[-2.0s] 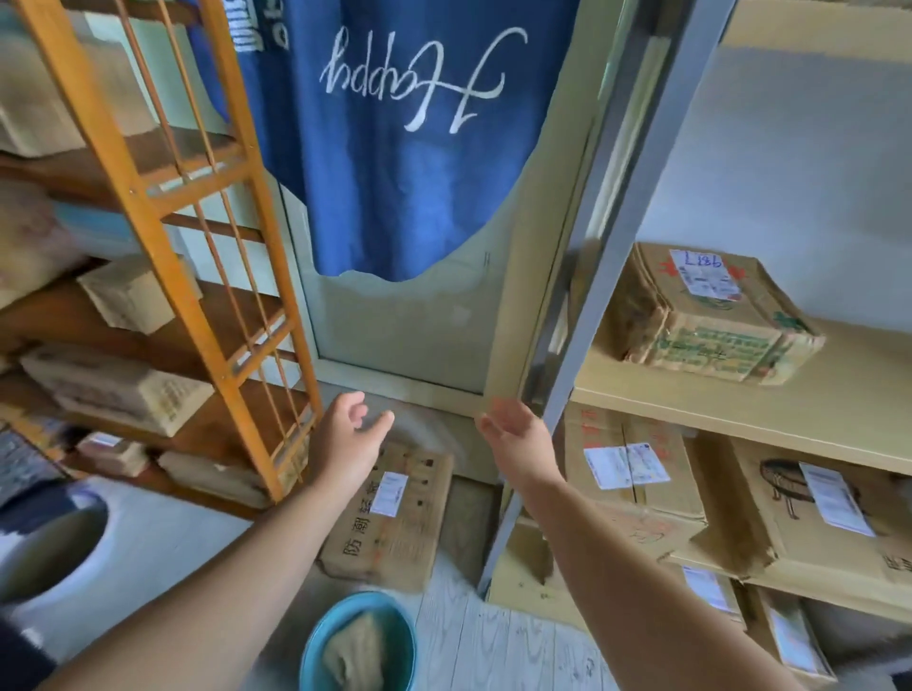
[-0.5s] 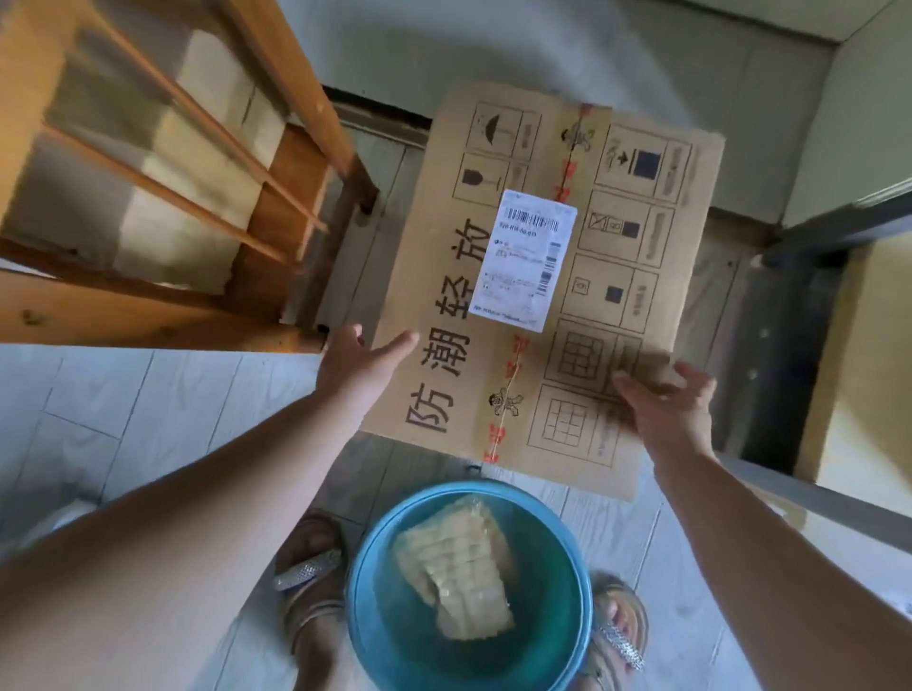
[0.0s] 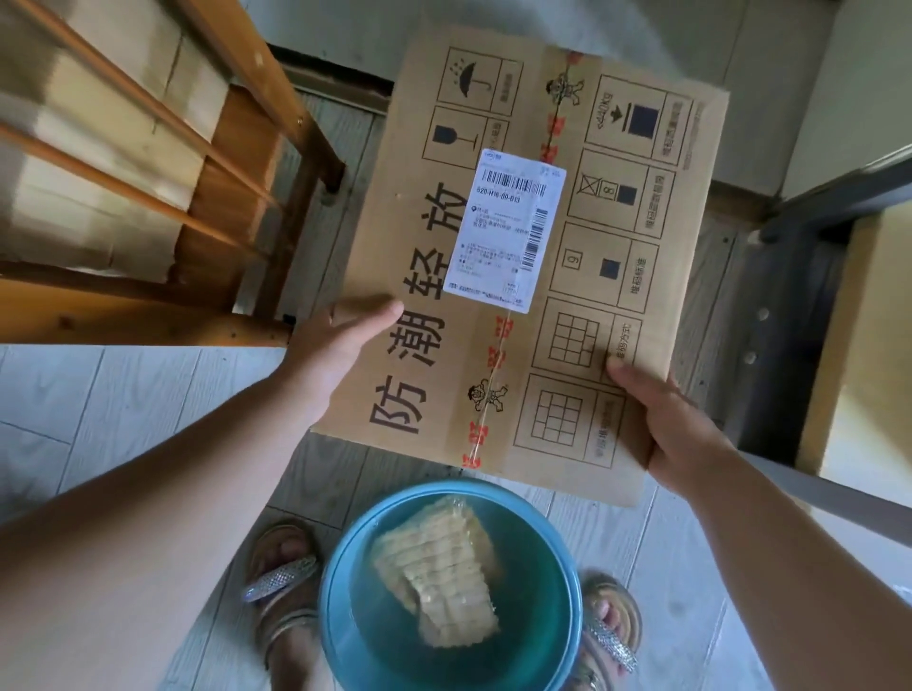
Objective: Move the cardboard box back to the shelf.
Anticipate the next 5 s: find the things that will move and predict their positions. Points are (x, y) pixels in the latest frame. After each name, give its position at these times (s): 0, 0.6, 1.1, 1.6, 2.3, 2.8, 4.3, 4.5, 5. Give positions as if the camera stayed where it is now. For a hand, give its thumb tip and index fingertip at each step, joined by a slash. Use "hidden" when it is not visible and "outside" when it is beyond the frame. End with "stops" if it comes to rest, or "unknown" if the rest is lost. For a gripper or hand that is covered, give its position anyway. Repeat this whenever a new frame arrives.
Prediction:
large cardboard box with black characters: (524, 264) (623, 180) hidden hidden hidden hidden hidden hidden hidden
right hand: (606, 367)/(600, 350) outside unknown

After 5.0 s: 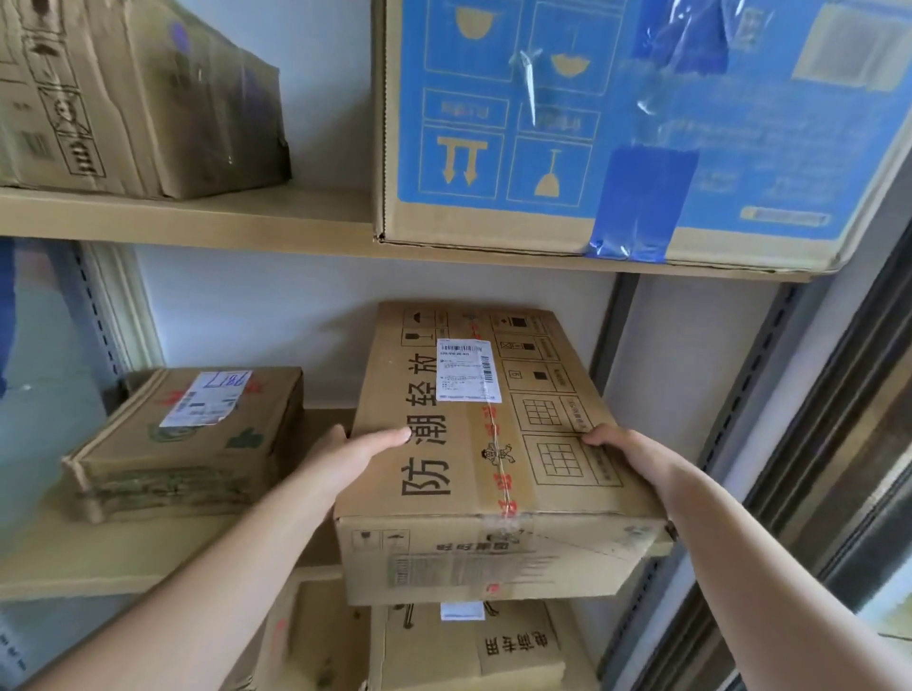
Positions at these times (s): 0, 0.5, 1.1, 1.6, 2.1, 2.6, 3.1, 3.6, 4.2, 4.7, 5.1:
large cardboard box with black characters: (487, 427) (476, 450) (475, 449) (472, 448) (523, 417) stops
cardboard box with red lettering: (56, 649) (56, 649) (56, 649) (56, 649) (56, 649) (56, 649) (169, 662) (161, 672) (176, 690) (179, 690) outside
left hand: (410, 423)/(347, 422) (431, 436)/(357, 436) (445, 433)/(372, 446) (381, 449)/(370, 471) (87, 606)/(80, 611) outside (113, 673)/(86, 676) outside (111, 678)/outside (130, 651)/outside outside
right hand: (577, 434)/(574, 457) (577, 433)/(576, 440) (577, 427)/(585, 429) (575, 431)/(586, 393) (280, 564)/(308, 495) (231, 668)/(261, 620) (240, 667)/(279, 647) outside (240, 670)/(264, 679) (230, 672)/(251, 673) outside

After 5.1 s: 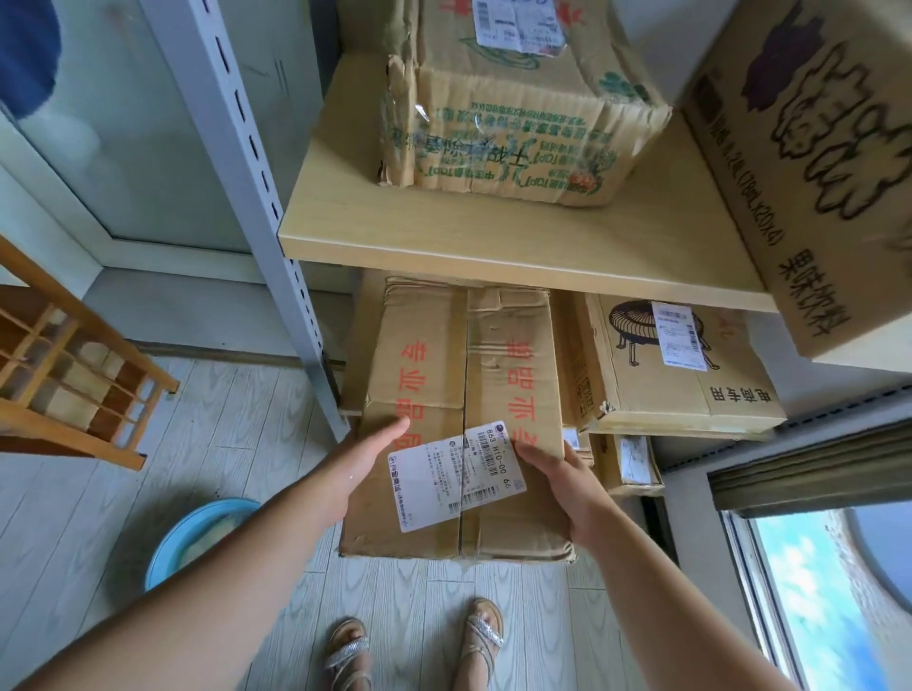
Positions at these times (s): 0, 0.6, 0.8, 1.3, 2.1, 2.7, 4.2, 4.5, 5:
cardboard box with red lettering: (459, 420) (411, 524) (348, 552) (103, 566) (105, 364) (198, 363) (247, 411) stops
left hand: (419, 408)/(399, 420) (326, 616)/(317, 608) outside/(215, 677) outside outside (142, 360)/(140, 371) (120, 371)/(111, 376) (40, 392)/(53, 396) outside/(23, 425)
right hand: (514, 448)/(520, 440) (471, 628)/(483, 588) (400, 684)/(421, 627) outside/(101, 637) (91, 369)/(136, 362) (213, 373)/(229, 367) (176, 387)/(213, 381) (110, 419)/(162, 415) (132, 517)/(207, 499)

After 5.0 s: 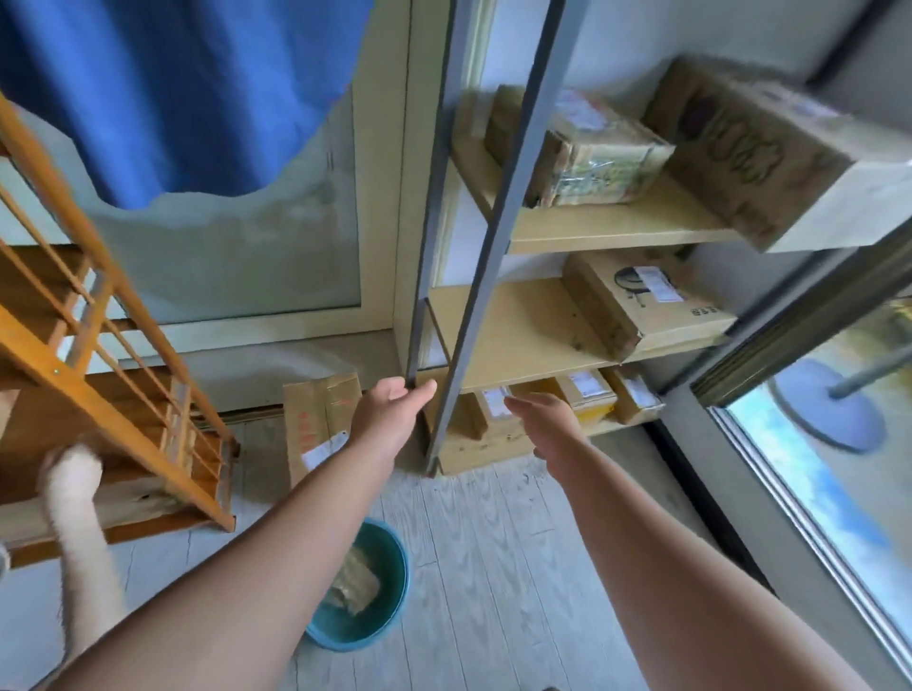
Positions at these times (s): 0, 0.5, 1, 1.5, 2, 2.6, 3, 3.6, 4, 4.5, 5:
flat cardboard box with heater drawing: (648, 299) (648, 299) (648, 299) (648, 299) (657, 320) (623, 298) (626, 306) (643, 329) (661, 354) (632, 396) (542, 463)
left hand: (430, 376)/(405, 377) (682, 359)/(626, 357) (723, 340)/(677, 343) (717, 288)/(677, 297) (695, 301)/(657, 312) (646, 306)/(617, 322) (655, 315)/(619, 330) (659, 321)/(615, 347) (691, 343)/(649, 364) (690, 419)/(643, 452) (606, 531)/(555, 584)
right hand: (507, 397)/(516, 394) (759, 389)/(749, 397) (780, 371)/(767, 375) (771, 318)/(763, 330) (763, 312)/(757, 320) (709, 304)/(710, 310) (716, 311)/(716, 317) (723, 320)/(720, 331) (755, 341)/(749, 348) (731, 364)/(715, 361) (639, 407)/(627, 403)

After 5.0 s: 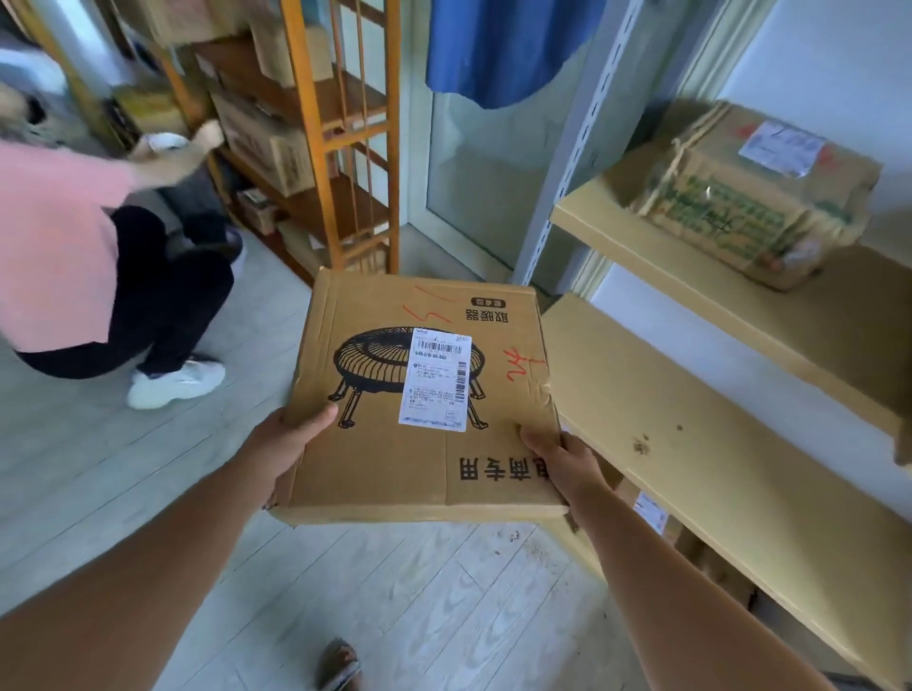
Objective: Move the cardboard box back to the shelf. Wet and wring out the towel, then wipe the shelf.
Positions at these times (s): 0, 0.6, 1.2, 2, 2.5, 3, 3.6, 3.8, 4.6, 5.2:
flat cardboard box with heater drawing: (425, 395) (368, 280) (409, 230) (450, 234) (441, 305) (441, 330) stops
left hand: (339, 393)/(305, 408) (287, 249)/(269, 272) (343, 173)/(328, 185) (408, 183)/(394, 197) (413, 266)/(402, 267) (410, 297)/(403, 295) (400, 293)/(395, 288) (382, 296)/(378, 296) (345, 397)/(346, 394) (353, 413)/(351, 410)
right hand: (520, 431)/(530, 434) (443, 306)/(456, 313) (450, 261)/(461, 274) (476, 258)/(487, 264) (458, 327)/(468, 336) (450, 356)/(462, 362) (426, 324)/(448, 326) (406, 328)/(429, 334) (350, 413)/(363, 416) (358, 426)/(377, 428)

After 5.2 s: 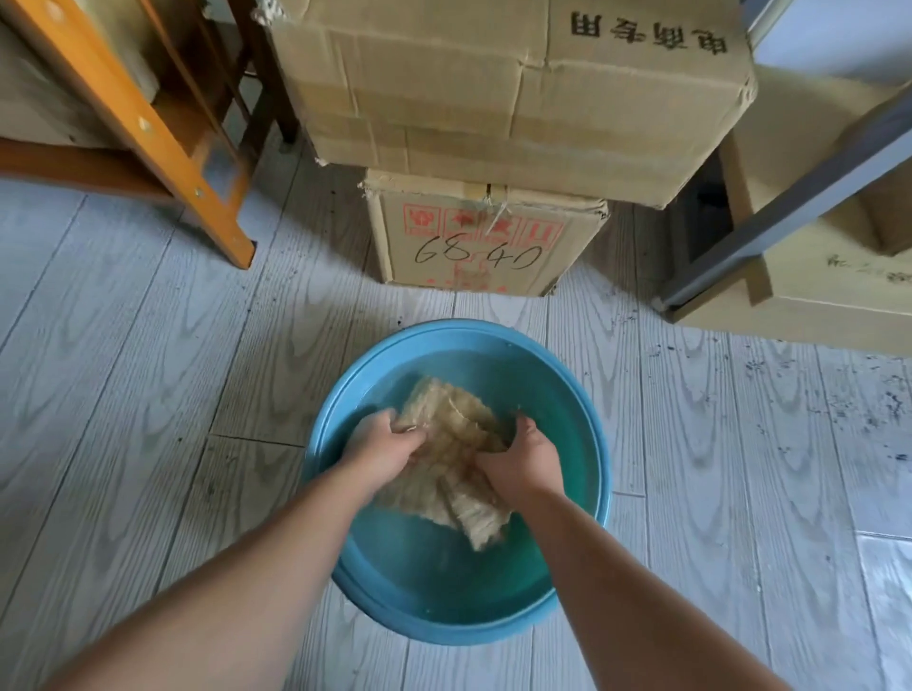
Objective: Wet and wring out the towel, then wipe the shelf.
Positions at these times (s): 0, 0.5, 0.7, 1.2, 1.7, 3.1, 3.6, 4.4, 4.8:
beige towel: (446, 460) (464, 454) (459, 468) (472, 482) (450, 454) (455, 462) (447, 475) (474, 414) (487, 392)
left hand: (428, 425)/(404, 418) (450, 397)/(457, 407) (457, 389)/(475, 420) (457, 391)/(467, 409) (405, 447)/(398, 458) (441, 442)/(418, 397) (434, 452)/(431, 449) (452, 351)/(457, 377) (393, 316)/(507, 358)
right hand: (475, 449)/(507, 414) (482, 400)/(492, 384) (466, 390)/(463, 408) (485, 392)/(468, 426) (480, 446)/(500, 406) (500, 442)/(512, 436) (493, 449)/(486, 424) (502, 390)/(536, 398) (473, 372)/(479, 344)

